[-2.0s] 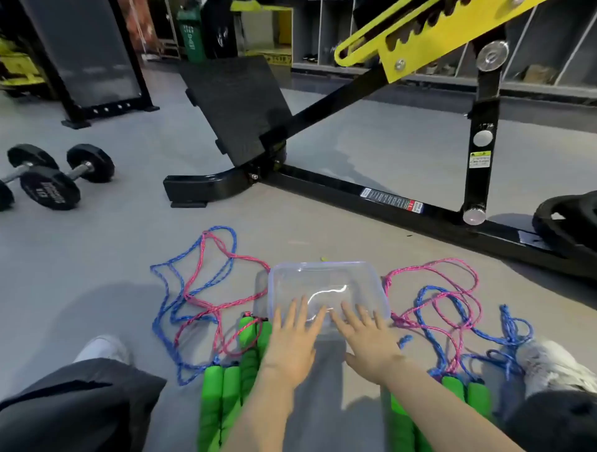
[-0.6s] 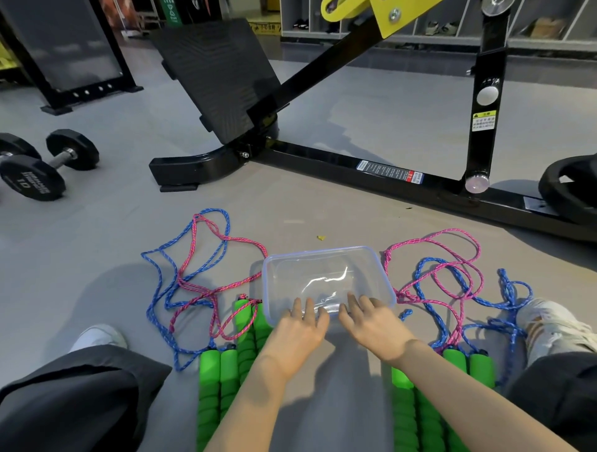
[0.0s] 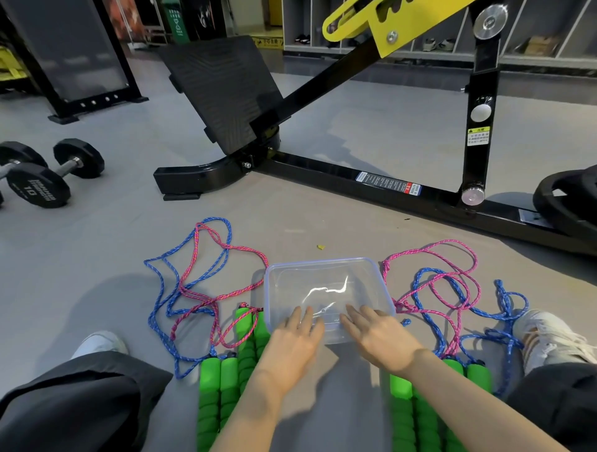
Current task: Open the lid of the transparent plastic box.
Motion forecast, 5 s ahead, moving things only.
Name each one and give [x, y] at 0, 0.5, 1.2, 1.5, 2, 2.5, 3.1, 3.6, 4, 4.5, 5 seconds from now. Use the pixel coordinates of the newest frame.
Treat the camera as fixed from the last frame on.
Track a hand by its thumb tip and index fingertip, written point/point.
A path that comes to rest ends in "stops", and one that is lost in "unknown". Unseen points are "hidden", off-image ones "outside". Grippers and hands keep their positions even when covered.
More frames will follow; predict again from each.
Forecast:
transparent plastic box: [328, 304] [330, 294] [331, 291] [329, 287] [330, 288] [332, 288] [332, 286] [332, 288] [342, 275] [333, 290] [341, 300]
clear lid with blue rim: [328, 292] [330, 285] [333, 282] [330, 279] [331, 278] [333, 279] [334, 277] [333, 279] [344, 269] [333, 284] [343, 292]
left hand: [301, 380]/[314, 329] [330, 373]/[325, 326] [296, 373]/[301, 318] [307, 364]/[316, 329] [306, 383]/[324, 325] [299, 378]/[321, 327] [290, 367]/[303, 335] [316, 374]/[313, 330] [301, 371]/[305, 316] [292, 341]/[301, 303] [305, 344]/[324, 319]
right hand: [383, 363]/[358, 331] [346, 301]/[353, 280] [332, 332]/[342, 325] [357, 364]/[357, 309] [357, 328]/[343, 314] [377, 332]/[366, 331] [387, 342]/[377, 341] [350, 354]/[348, 328] [334, 327]/[348, 317] [388, 343]/[360, 307] [389, 352]/[369, 317]

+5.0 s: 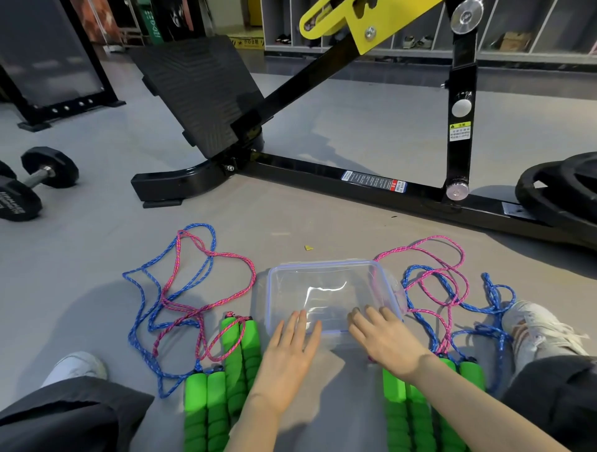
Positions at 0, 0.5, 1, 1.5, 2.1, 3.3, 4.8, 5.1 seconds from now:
transparent plastic box: [330, 304] [331, 303] [330, 303] [323, 294] [324, 294] [324, 295] [321, 299] [326, 306]
left hand: [294, 352]/[313, 324] [287, 376]/[305, 334] [291, 344]/[308, 312] [322, 389]/[311, 345] [305, 373]/[309, 337] [321, 336]/[309, 336] [324, 364]/[306, 338] [316, 329]/[294, 321]
right hand: [380, 354]/[359, 320] [380, 340]/[366, 325] [381, 356]/[363, 334] [356, 316]/[368, 310] [340, 374]/[340, 317] [369, 354]/[352, 334] [348, 326]/[348, 335] [360, 336]/[347, 299]

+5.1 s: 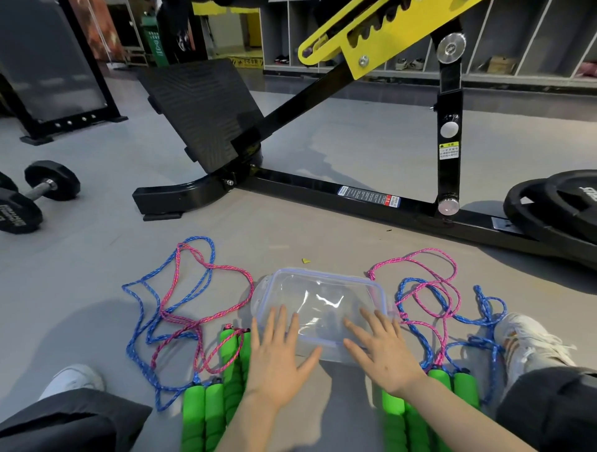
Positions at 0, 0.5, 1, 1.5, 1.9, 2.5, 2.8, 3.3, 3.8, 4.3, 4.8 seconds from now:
transparent plastic box: [323, 318] [318, 336] [320, 341] [323, 356] [323, 357] [322, 370] [322, 370] [322, 370] [322, 370] [326, 378] [326, 344]
clear lid with blue rim: [323, 309] [319, 344] [320, 345] [324, 365] [321, 363] [329, 401] [328, 401] [302, 249] [308, 284] [306, 300] [306, 300]
left hand: [313, 340]/[291, 333] [293, 357]/[285, 365] [302, 359]/[281, 360] [257, 349]/[236, 355] [260, 365]/[240, 377] [265, 384]/[239, 373] [265, 388]/[244, 379] [249, 278]/[233, 270] [270, 298]/[249, 280] [323, 431]/[275, 360] [314, 370]/[273, 350]
right hand: [356, 346]/[344, 311] [353, 354]/[345, 335] [358, 365]/[342, 320] [388, 362]/[394, 348] [386, 342]/[403, 342] [388, 366]/[413, 364] [389, 369]/[413, 367] [360, 261]/[376, 254] [355, 291]/[364, 273] [362, 426]/[379, 367] [374, 383]/[390, 318]

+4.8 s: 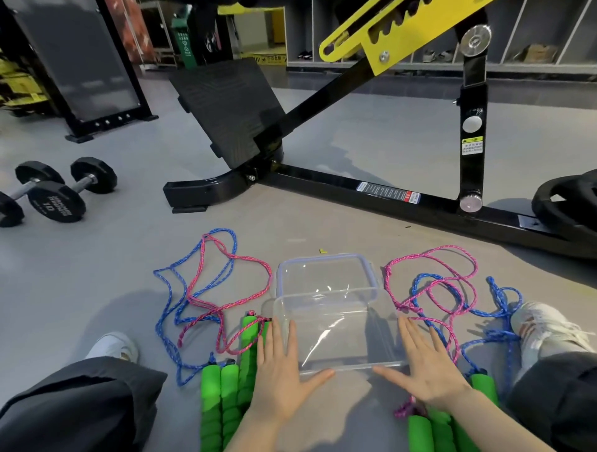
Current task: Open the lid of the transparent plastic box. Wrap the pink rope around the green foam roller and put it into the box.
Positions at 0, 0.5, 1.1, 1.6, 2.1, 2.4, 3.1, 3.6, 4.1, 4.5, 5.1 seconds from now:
pink jump rope with green foam handles: [250, 343] [250, 343] [258, 365] [256, 373] [212, 306] [223, 297] [239, 280] [236, 285] [238, 290] [179, 258] [140, 197]
left hand: [328, 356]/[289, 336] [281, 401]/[266, 360] outside/[283, 386] [242, 421]/[258, 387] [193, 317]/[221, 305] [199, 305]/[228, 292] [192, 306]/[245, 278] [196, 306]/[258, 261] [198, 302]/[267, 272] [129, 276]/[193, 242] [59, 248]/[146, 176]
right hand: [384, 369]/[403, 311] [314, 372]/[307, 334] [312, 386]/[299, 340] [303, 394]/[288, 345] [267, 349]/[232, 275] [272, 319]/[268, 267] [282, 307]/[264, 234] [278, 310]/[281, 260] [283, 318]/[280, 263] [314, 249]/[303, 231] outside

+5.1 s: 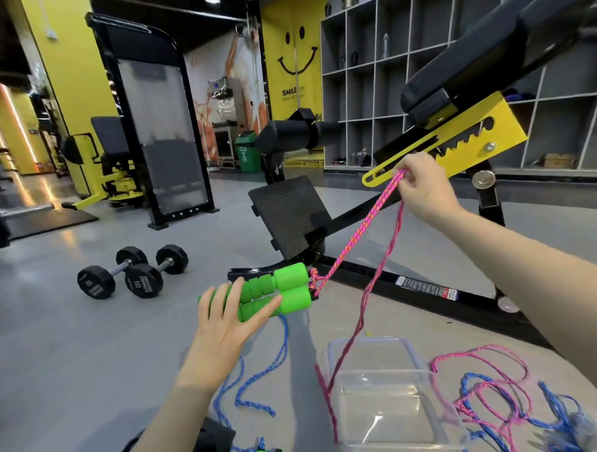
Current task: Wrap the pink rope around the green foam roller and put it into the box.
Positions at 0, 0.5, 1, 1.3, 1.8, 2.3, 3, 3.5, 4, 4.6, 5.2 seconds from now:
pink jump rope with green foam handles: [263, 294] [293, 266] [319, 306] [347, 320] [356, 329] [357, 339] [338, 319] [304, 298] [281, 291] [284, 249] [307, 281]
left hand: [207, 325]/[269, 282] [243, 283]/[296, 253] [272, 311]/[330, 293] [316, 323]/[363, 304] [323, 343]/[383, 318] [327, 355]/[363, 320] [297, 331]/[332, 301] [269, 332]/[291, 287] [237, 322]/[264, 277] [247, 281]/[263, 238] [265, 297]/[296, 263]
right hand: [403, 174]/[396, 173] [440, 69]/[430, 62] [412, 301]/[398, 264] [377, 355]/[365, 286] [397, 362]/[380, 309] [395, 377]/[381, 321] [400, 335]/[400, 292] [381, 387]/[380, 394] [431, 206]/[426, 222] [437, 27]/[427, 38] [409, 270]/[398, 263]

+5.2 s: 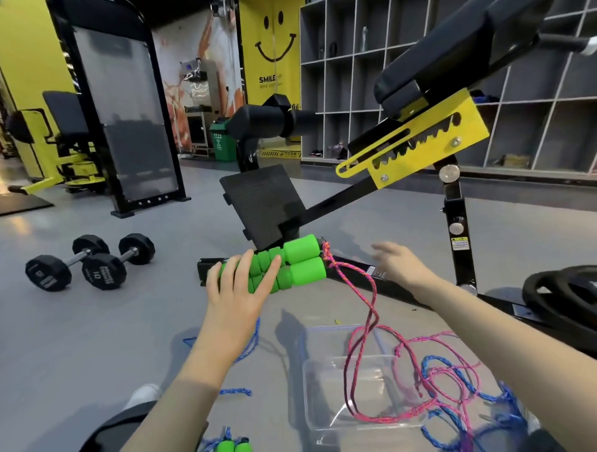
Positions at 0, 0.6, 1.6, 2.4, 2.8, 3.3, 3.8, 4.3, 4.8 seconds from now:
pink jump rope with green foam handles: [275, 267] [298, 275] [367, 312] [312, 300] [315, 302] [338, 320] [367, 314] [335, 303] [315, 319]
left hand: [230, 284]/[264, 249] [261, 294]/[292, 258] [326, 301]/[358, 287] [278, 305]/[301, 281] [282, 311]/[302, 285] [297, 319]/[324, 298] [327, 305]/[354, 289] [296, 308]/[321, 282] [279, 326]/[305, 300]
right hand: [378, 257]/[367, 251] [340, 327]/[357, 282] [381, 260]/[395, 281] [348, 330]/[344, 348] [364, 357]/[377, 358] [386, 280]/[383, 296] [398, 287]/[393, 287] [349, 349]/[342, 341] [381, 389]/[367, 379]

